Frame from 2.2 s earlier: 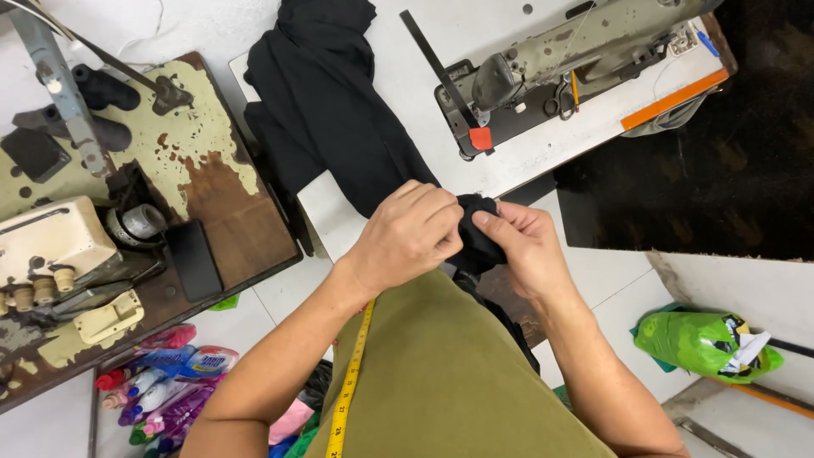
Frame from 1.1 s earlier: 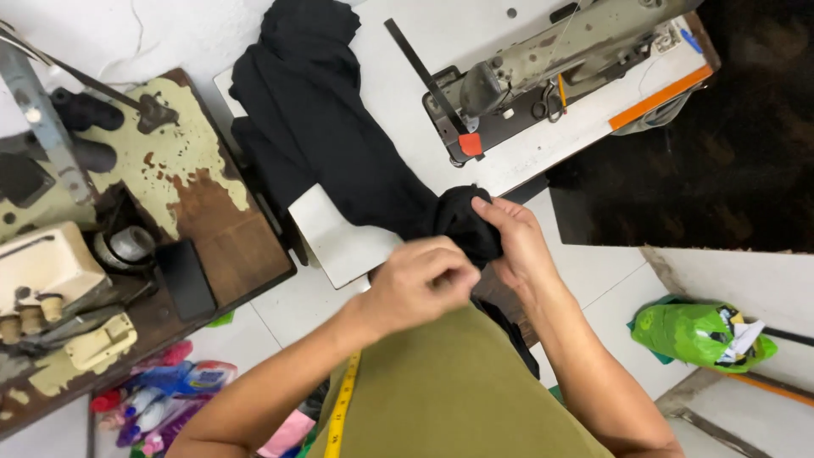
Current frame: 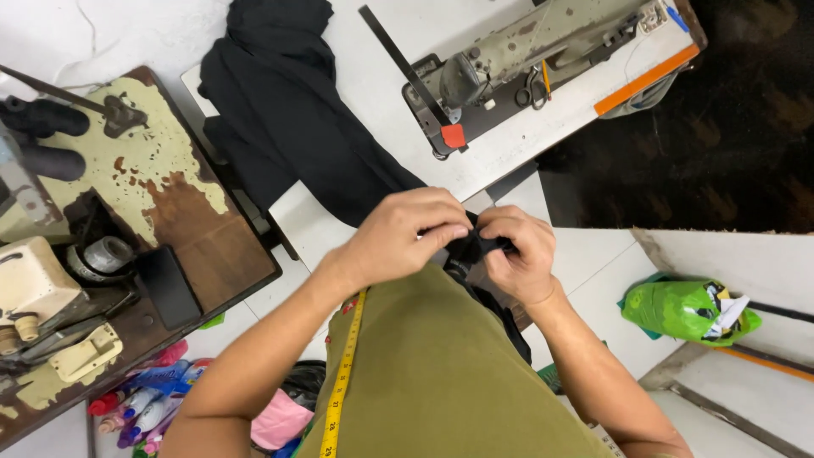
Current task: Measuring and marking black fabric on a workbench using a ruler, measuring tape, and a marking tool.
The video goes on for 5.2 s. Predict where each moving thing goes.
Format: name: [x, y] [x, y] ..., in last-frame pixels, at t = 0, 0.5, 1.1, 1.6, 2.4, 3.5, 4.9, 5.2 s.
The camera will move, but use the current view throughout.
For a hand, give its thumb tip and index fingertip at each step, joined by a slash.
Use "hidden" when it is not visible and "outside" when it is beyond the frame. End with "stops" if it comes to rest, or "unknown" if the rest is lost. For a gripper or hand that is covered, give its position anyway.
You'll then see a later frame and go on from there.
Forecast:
left hand: [467, 224]/[473, 227] [463, 188]/[464, 197] [471, 187]/[463, 193] [462, 198]/[466, 197] [466, 207]/[472, 209] [473, 222]/[472, 224] [469, 217]/[467, 225] [418, 227]/[410, 234]
right hand: [480, 227]/[482, 232] [463, 210]/[472, 223] [461, 212]/[464, 222] [472, 208]/[473, 219] [473, 227]/[478, 245] [476, 233]/[478, 247] [474, 227]/[475, 239] [500, 225]/[498, 231]

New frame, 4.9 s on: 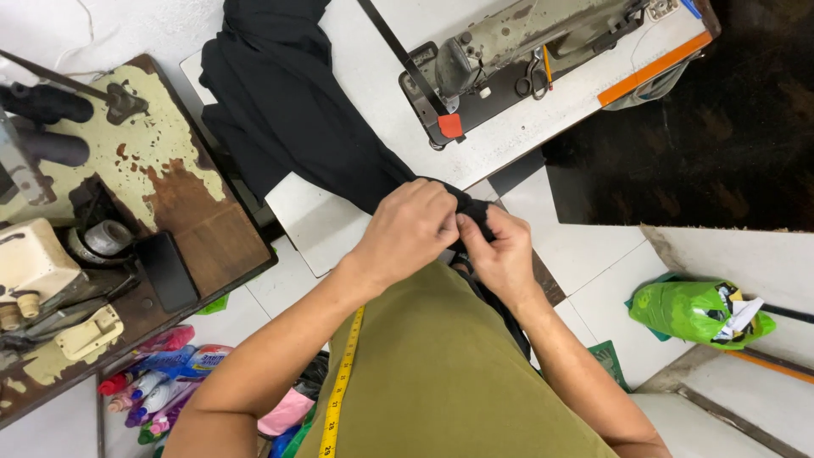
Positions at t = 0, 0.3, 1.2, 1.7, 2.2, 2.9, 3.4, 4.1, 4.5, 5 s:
black fabric trousers: [299, 112] [296, 113] [301, 143] [307, 146] [330, 121] [321, 112] [335, 121] [350, 145] [352, 153] [353, 159]
left hand: [452, 205]/[450, 212] [403, 215]/[394, 221] [262, 136]/[247, 156] [302, 84]/[294, 99] unknown
right hand: [460, 215]/[461, 227] [490, 216]/[487, 221] [473, 277]/[471, 272] [430, 303]/[426, 300] [442, 227]/[437, 230] [439, 177]/[442, 178] [442, 175]/[445, 177] [438, 190]/[442, 186] [435, 199]/[441, 193] [443, 218]/[449, 216]

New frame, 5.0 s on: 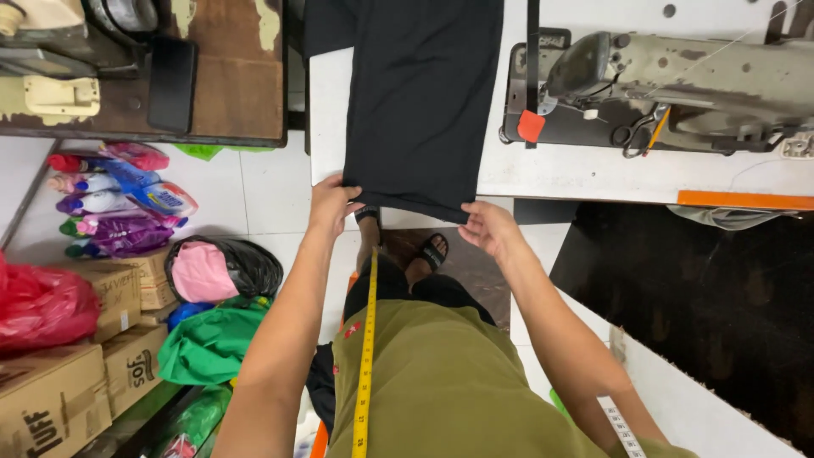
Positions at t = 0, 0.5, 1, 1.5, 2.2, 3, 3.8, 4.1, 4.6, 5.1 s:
black fabric trousers: [417, 92] [422, 81] [422, 37] [433, 51] [433, 79] [433, 87] stops
left hand: [363, 187]/[354, 177] [348, 185]/[337, 172] [490, 86]/[488, 46] [466, 145]/[460, 107] [425, 183]/[426, 176] [390, 189]/[392, 182] [388, 175]/[381, 146] [387, 175]/[378, 147] [382, 177]/[356, 170] [369, 166]/[357, 167]
right hand: [462, 205]/[468, 207] [464, 203]/[466, 207] [485, 186]/[485, 190] [491, 171]/[501, 169] [483, 192]/[490, 167] [459, 202]/[454, 183] [489, 221]/[494, 184] [489, 216]/[502, 183] [489, 185]/[487, 196] [483, 179]/[484, 188]

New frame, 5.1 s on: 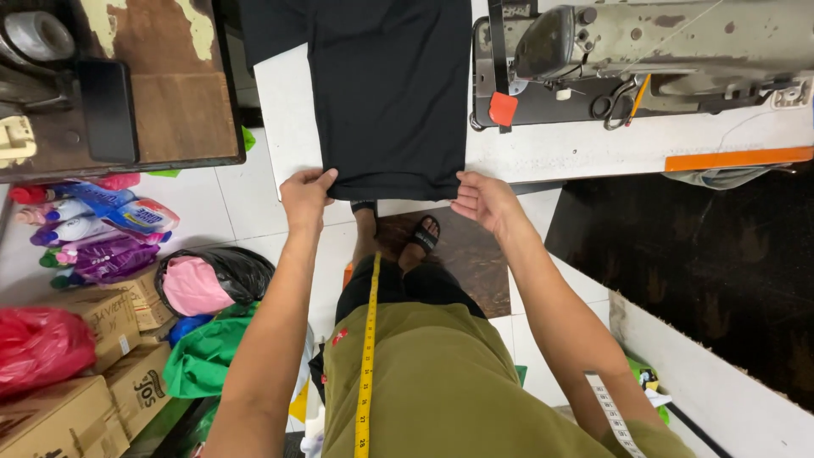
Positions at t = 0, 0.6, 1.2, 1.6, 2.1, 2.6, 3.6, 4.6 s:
yellow and white measuring tape: [368, 356] [368, 356] [368, 356] [368, 356] [368, 356] [368, 356] [327, 385] [399, 261]
left hand: [335, 172]/[322, 173] [330, 164]/[326, 168] [350, 175]/[346, 159] [343, 181]/[335, 146] [343, 181]/[334, 146] [345, 184]/[336, 148] [268, 244]/[261, 232] [427, 175]/[425, 167]
right hand: [455, 173]/[458, 181] [468, 162]/[471, 163] [454, 196]/[462, 171] [459, 209]/[465, 166] [465, 218]/[465, 174] [455, 222]/[465, 177] [456, 228]/[461, 180] [462, 219]/[477, 177]

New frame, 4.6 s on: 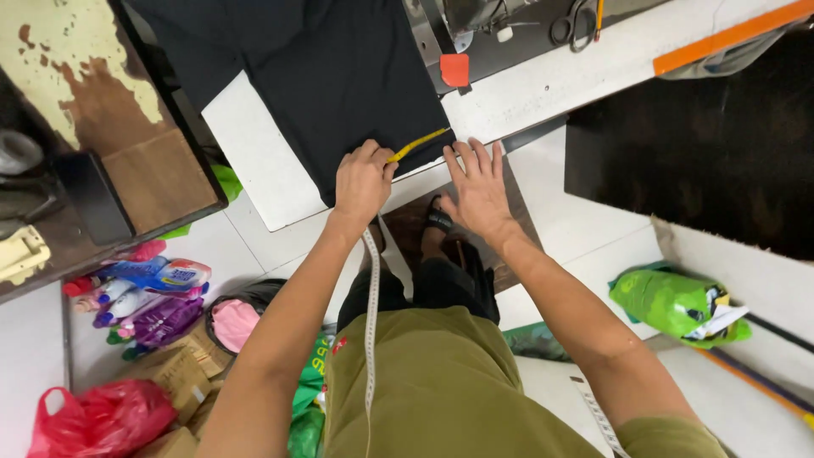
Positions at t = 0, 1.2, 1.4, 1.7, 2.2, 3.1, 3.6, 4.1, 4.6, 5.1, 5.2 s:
yellow and white measuring tape: [374, 261] [419, 253] [410, 257] [411, 259] [357, 258] [289, 271] [287, 269] [288, 269] [288, 269] [288, 268] [291, 260]
left hand: [395, 161]/[391, 154] [434, 138]/[428, 142] [439, 140]/[432, 148] [443, 141]/[432, 148] [356, 181]/[354, 184] [310, 206]/[319, 192] [309, 204]/[319, 191] [309, 204]/[319, 192] [310, 204]/[319, 193] [310, 205]/[318, 194] [309, 202]/[311, 191]

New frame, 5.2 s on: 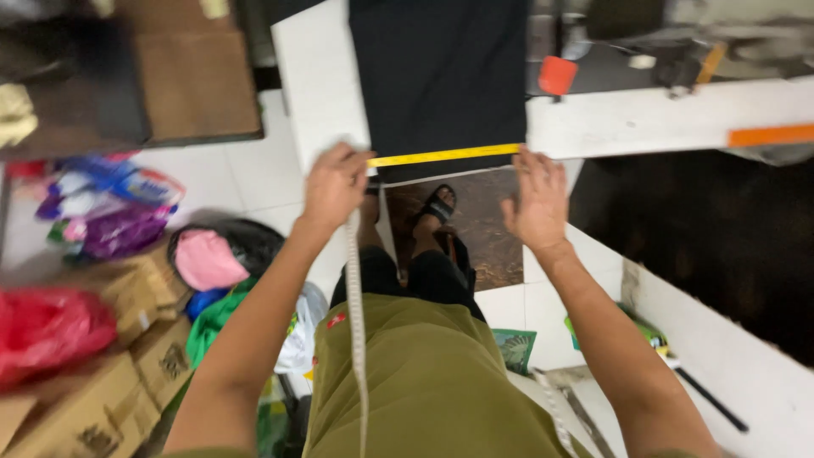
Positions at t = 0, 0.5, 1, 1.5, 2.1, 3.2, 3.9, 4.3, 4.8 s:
yellow and white measuring tape: [354, 229] [389, 204] [392, 198] [389, 198] [381, 197] [383, 200] [384, 197] [391, 181] [396, 178]
orange tailor's chalk: [556, 75] [556, 75] [556, 75] [556, 75] [558, 78] [509, 152] [511, 152] [506, 149] [503, 183]
left hand: [365, 167]/[371, 156] [504, 152]/[496, 148] [497, 147]/[490, 151] [491, 149]/[487, 150] [490, 148]/[487, 150] [491, 152]/[487, 152] [495, 147]/[490, 149] [509, 93]/[503, 101] [501, 85]/[501, 91]
right hand: [510, 203]/[514, 157] [518, 201]/[522, 156] [520, 196]/[521, 159] [521, 195]/[522, 158] [554, 89]/[576, 76] [512, 151]/[515, 158] [513, 150]/[514, 160] [509, 153]/[513, 163] [507, 191]/[500, 188]

